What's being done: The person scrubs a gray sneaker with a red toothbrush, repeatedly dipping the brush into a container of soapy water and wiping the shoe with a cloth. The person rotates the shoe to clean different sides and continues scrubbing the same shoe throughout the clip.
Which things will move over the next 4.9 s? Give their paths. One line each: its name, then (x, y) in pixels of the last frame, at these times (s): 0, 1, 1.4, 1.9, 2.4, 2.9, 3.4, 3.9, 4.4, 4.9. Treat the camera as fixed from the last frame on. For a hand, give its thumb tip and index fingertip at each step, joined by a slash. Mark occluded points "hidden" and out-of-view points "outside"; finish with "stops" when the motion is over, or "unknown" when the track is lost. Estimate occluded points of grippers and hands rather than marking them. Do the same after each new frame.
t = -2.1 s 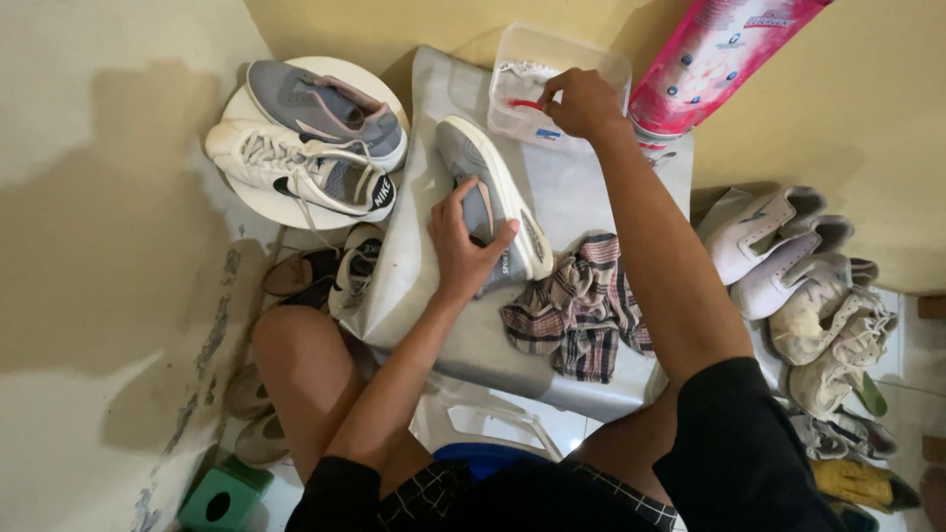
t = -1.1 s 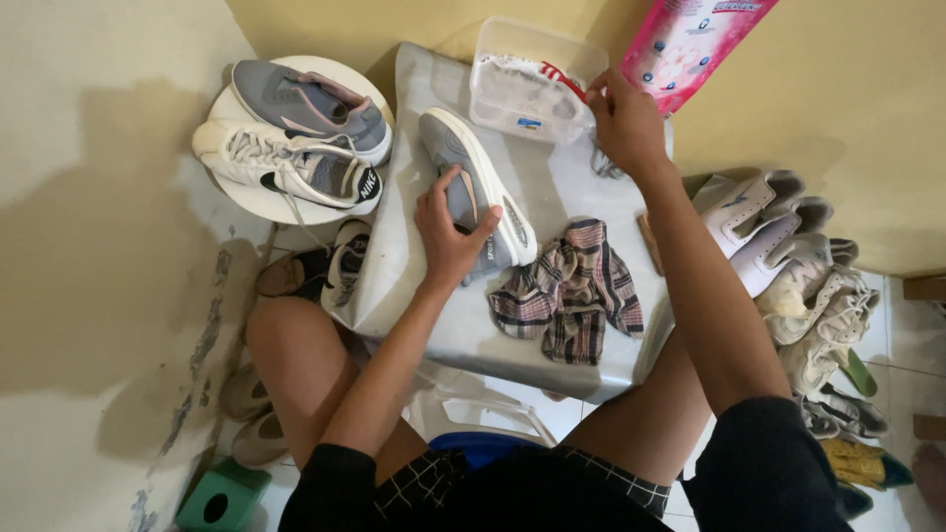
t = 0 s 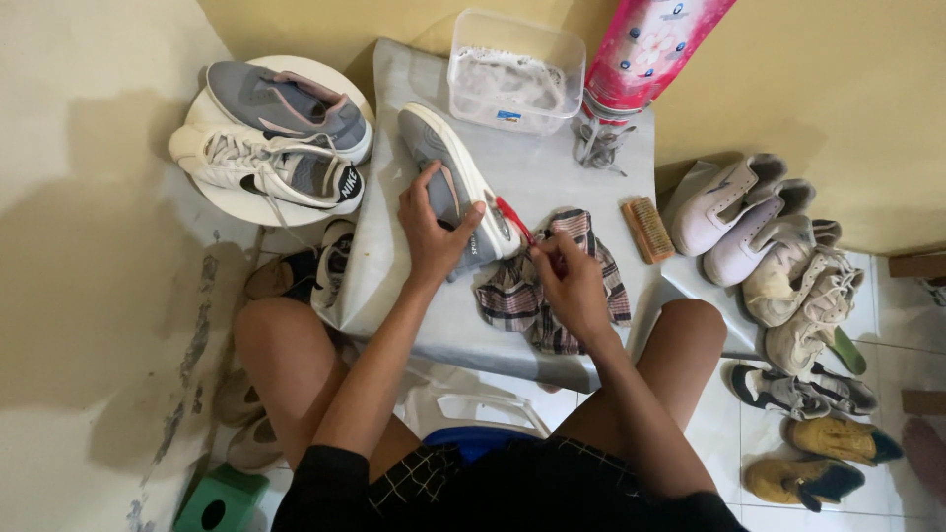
red toothbrush: (523, 231) (529, 249) (507, 207) (510, 211) (535, 259) (534, 257) (561, 223) (461, 123) (506, 229) (535, 173)
plaid cloth: (550, 284) (550, 284) (550, 284) (550, 284) (550, 284) (550, 284) (555, 285) (518, 253) (534, 267) (541, 275)
left hand: (483, 206)/(437, 164) (485, 205)/(438, 161) (481, 202)/(440, 163) (482, 202)/(441, 162) (483, 204)/(441, 163) (484, 205)/(441, 164) (485, 205)/(431, 161) (471, 210)/(438, 164) (455, 195)/(437, 167) (488, 210)/(437, 165)
right hand: (533, 254)/(537, 256) (541, 268)/(546, 273) (519, 229)/(523, 232) (522, 234)/(527, 238) (541, 277)/(545, 283) (544, 278)/(550, 284) (544, 247)/(552, 248) (457, 148)/(464, 137) (510, 247)/(510, 238) (526, 198)/(528, 195)

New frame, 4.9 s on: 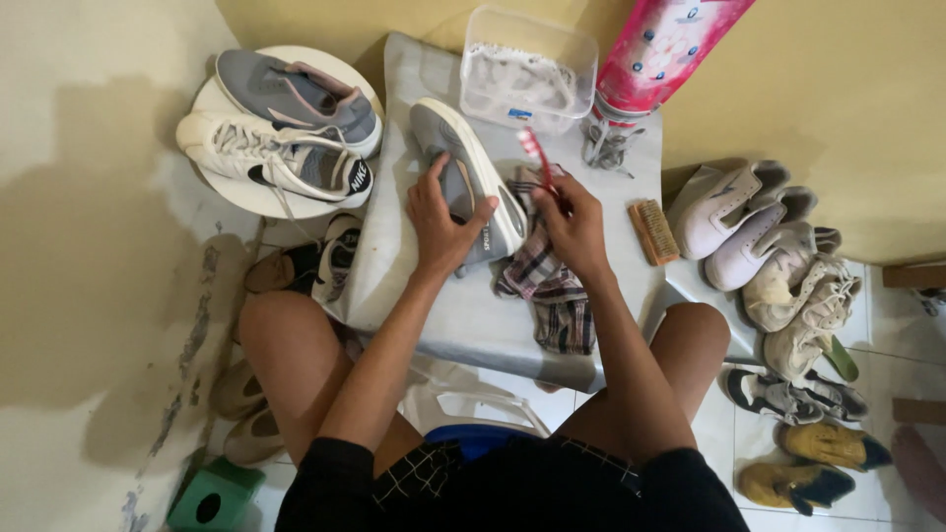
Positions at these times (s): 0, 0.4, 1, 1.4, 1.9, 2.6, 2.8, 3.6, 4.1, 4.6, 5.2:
red toothbrush: (544, 167) (517, 211) (487, 184) (510, 244) (571, 223) (509, 234) (533, 253) (534, 251) (539, 234) (530, 244) (545, 258)
left hand: (496, 202)/(446, 156) (495, 204)/(445, 156) (486, 205)/(445, 159) (494, 202)/(445, 156) (494, 203)/(445, 158) (494, 204)/(445, 158) (494, 203)/(445, 158) (494, 201)/(447, 158) (493, 199)/(445, 155) (475, 193)/(446, 160) (456, 190)/(449, 162)
right hand: (535, 192)/(536, 189) (530, 225)/(523, 212) (496, 207)/(499, 196) (521, 260)/(518, 244) (585, 235)/(587, 231) (516, 248)/(519, 233) (523, 258)/(527, 250) (521, 262)/(528, 256) (551, 250)/(556, 252) (537, 261)/(543, 268) (555, 278)/(562, 290)

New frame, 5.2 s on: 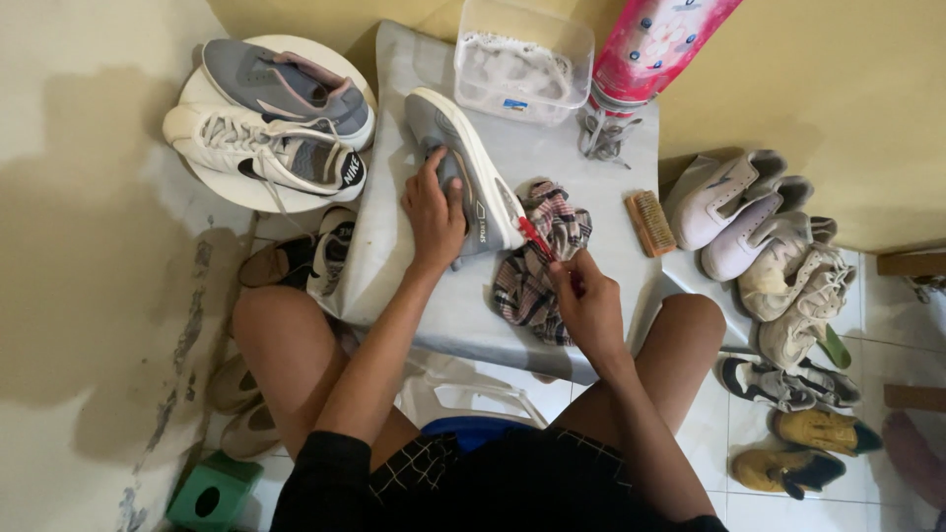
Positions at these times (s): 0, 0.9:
red toothbrush: (544, 248) (535, 136)
right hand: (554, 268)/(562, 280) (526, 160)/(533, 171)

